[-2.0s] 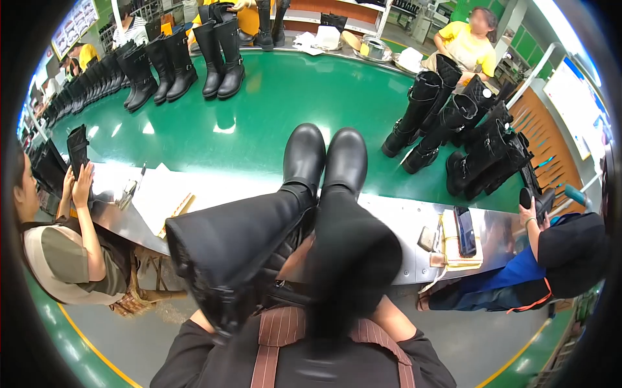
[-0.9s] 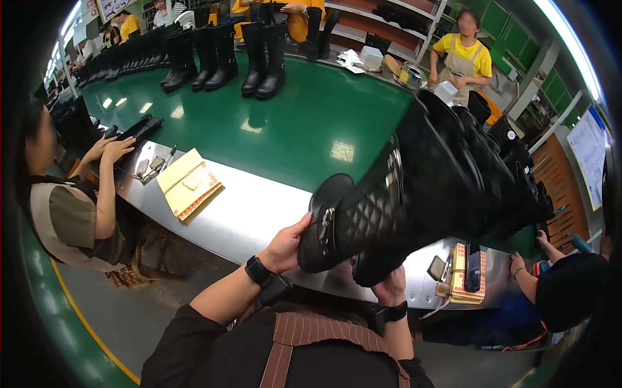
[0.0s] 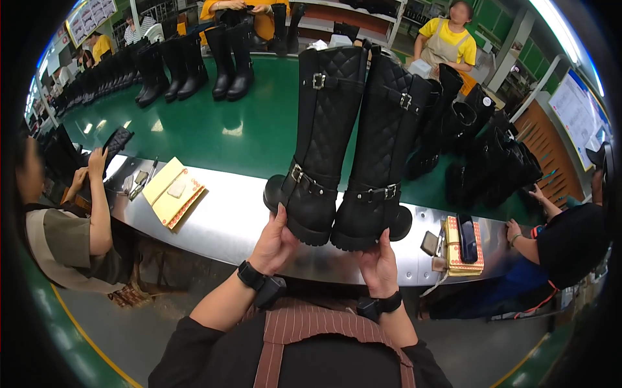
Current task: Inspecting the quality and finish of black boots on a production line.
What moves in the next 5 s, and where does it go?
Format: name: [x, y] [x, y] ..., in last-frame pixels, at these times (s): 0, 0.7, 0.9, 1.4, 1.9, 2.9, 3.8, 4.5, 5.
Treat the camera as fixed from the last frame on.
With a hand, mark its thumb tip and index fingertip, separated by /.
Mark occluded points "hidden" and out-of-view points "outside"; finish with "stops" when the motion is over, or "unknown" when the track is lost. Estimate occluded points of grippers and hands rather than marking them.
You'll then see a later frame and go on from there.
tall black buckled boot: [321, 145] [315, 152] [313, 147] [316, 160] [315, 226] [379, 148] [388, 171] [371, 180] [344, 181]
tall black buckled boot: [379, 155] [377, 160] [377, 155] [385, 194] [378, 203] [354, 218] [345, 194] [318, 164] [318, 140]
left hand: [280, 205]/[295, 195] [279, 205]/[296, 197] [278, 207]/[296, 199] [296, 205]/[314, 192] [281, 188]/[293, 178] [336, 200]/[329, 179] [338, 259]/[316, 201] [324, 234]/[318, 203] [340, 213]/[325, 178]
right hand: [388, 230]/[371, 221] [388, 229]/[372, 221] [382, 230]/[372, 221] [346, 268]/[366, 214] [346, 255]/[343, 219] [384, 235]/[380, 209] [350, 252]/[369, 210] [334, 242]/[366, 211] [325, 267]/[335, 229]

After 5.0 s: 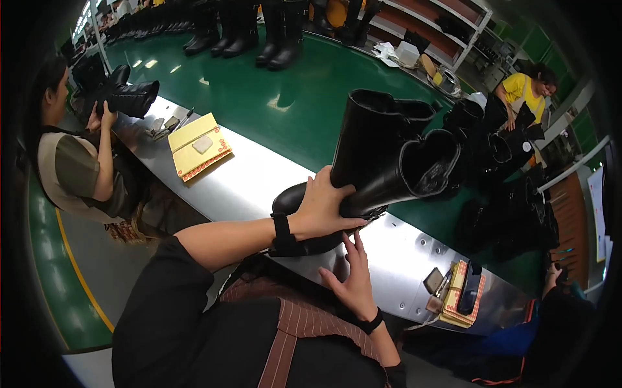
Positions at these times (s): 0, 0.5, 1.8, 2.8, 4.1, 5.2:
tall black buckled boot: [374, 191] [357, 92] [350, 60] stops
tall black buckled boot: [362, 141] [335, 59] [329, 50] stops
left hand: [358, 221]/[355, 180] [350, 111]/[341, 107] [333, 176]/[328, 170] [330, 181]/[336, 185] stops
right hand: [324, 270]/[348, 236] [373, 277]/[376, 273] [368, 274]/[370, 274] [366, 269]/[371, 269] stops

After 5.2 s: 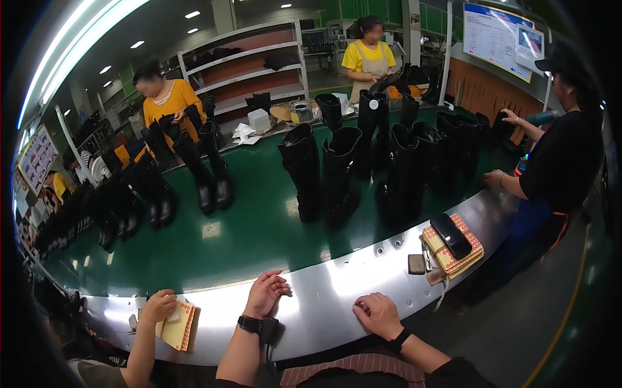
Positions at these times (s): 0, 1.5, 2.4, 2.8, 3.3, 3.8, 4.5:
tall black zippered boot: [304, 173] [301, 189] [252, 307] [261, 321] [275, 329] [247, 307] [232, 301]
tall black zippered boot: [341, 177] [325, 186] [381, 262] [390, 258] [384, 256] stops
left hand: [273, 276]/[279, 273] [304, 186]/[293, 186] [262, 337]/[261, 315] [257, 373]/[271, 359] outside/[278, 384] [266, 354]/[224, 312] [242, 356]/[237, 338]
right hand: [356, 309]/[360, 307] [355, 312]/[357, 309] [373, 288]/[376, 273] [390, 289]/[411, 264] [312, 327]/[313, 291] [315, 325]/[317, 316] [298, 333]/[307, 338]

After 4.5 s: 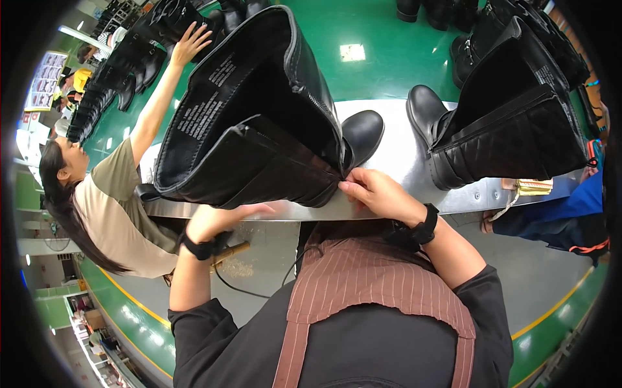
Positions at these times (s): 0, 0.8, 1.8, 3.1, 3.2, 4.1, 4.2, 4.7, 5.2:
tall black zippered boot: [262, 131] [281, 122] [238, 121] [238, 121] [238, 121] [238, 121] [238, 121] [238, 121] [291, 93]
tall black zippered boot: [496, 121] [496, 121] [491, 119] [476, 97] [475, 96] [481, 96] [466, 97] [446, 113] [444, 103]
left hand: [262, 210]/[261, 183] [334, 200]/[328, 175] [349, 208]/[335, 200] [424, 171]/[416, 177] [423, 167]/[415, 178] [501, 111]/[449, 158] [476, 127]/[428, 183] [233, 232]/[225, 212] [334, 164]/[319, 139]
right hand: [341, 186]/[350, 195] [336, 174]/[328, 189] [531, 203]/[535, 195] [436, 176]/[439, 159] [435, 175]/[438, 158] [424, 175]/[433, 155] [420, 178]/[430, 151] [411, 185]/[417, 157] [397, 177]/[405, 145]

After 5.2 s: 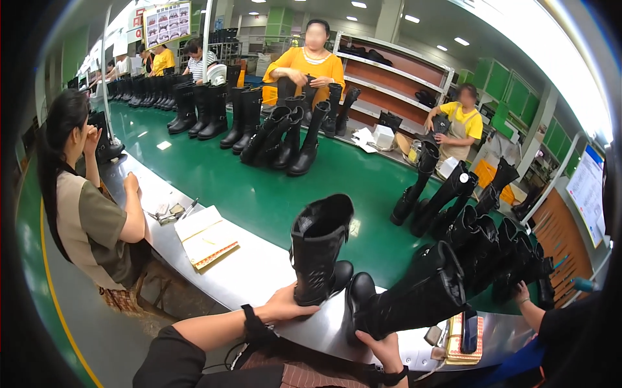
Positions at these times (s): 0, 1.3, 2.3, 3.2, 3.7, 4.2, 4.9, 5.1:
tall black zippered boot: [319, 252] [310, 231] [382, 307] [336, 207] [353, 212] [355, 215] stops
tall black zippered boot: [408, 296] [405, 270] [422, 297] [373, 233] [388, 226] [386, 227] stops
left hand: [319, 310]/[313, 289] [331, 255]/[342, 255] [335, 257]/[347, 254] [319, 244]/[341, 245] [318, 243]/[335, 247] [319, 246]/[339, 252] [321, 251]/[340, 257] [323, 250]/[342, 258]
right hand: [356, 333]/[370, 316] [376, 284]/[366, 272] [362, 314]/[363, 299] [384, 278]/[369, 271] stops

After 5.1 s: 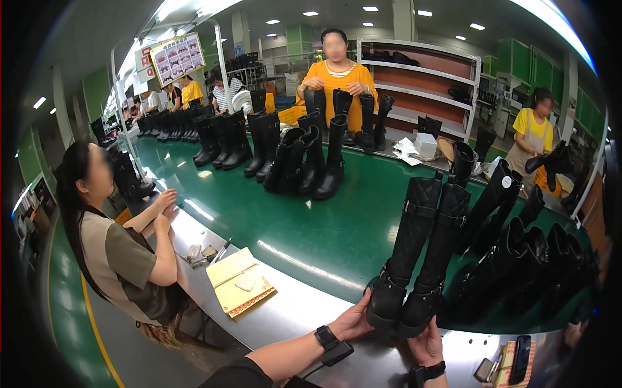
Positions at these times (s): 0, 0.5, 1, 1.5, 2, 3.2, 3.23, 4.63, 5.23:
tall black zippered boot: [403, 252] [405, 253] [403, 253] [402, 255] [401, 257] [431, 371] [432, 372] [416, 326] [422, 321]
tall black zippered boot: [435, 261] [435, 262] [435, 263] [424, 263] [436, 267] outside outside [397, 296] [407, 294]

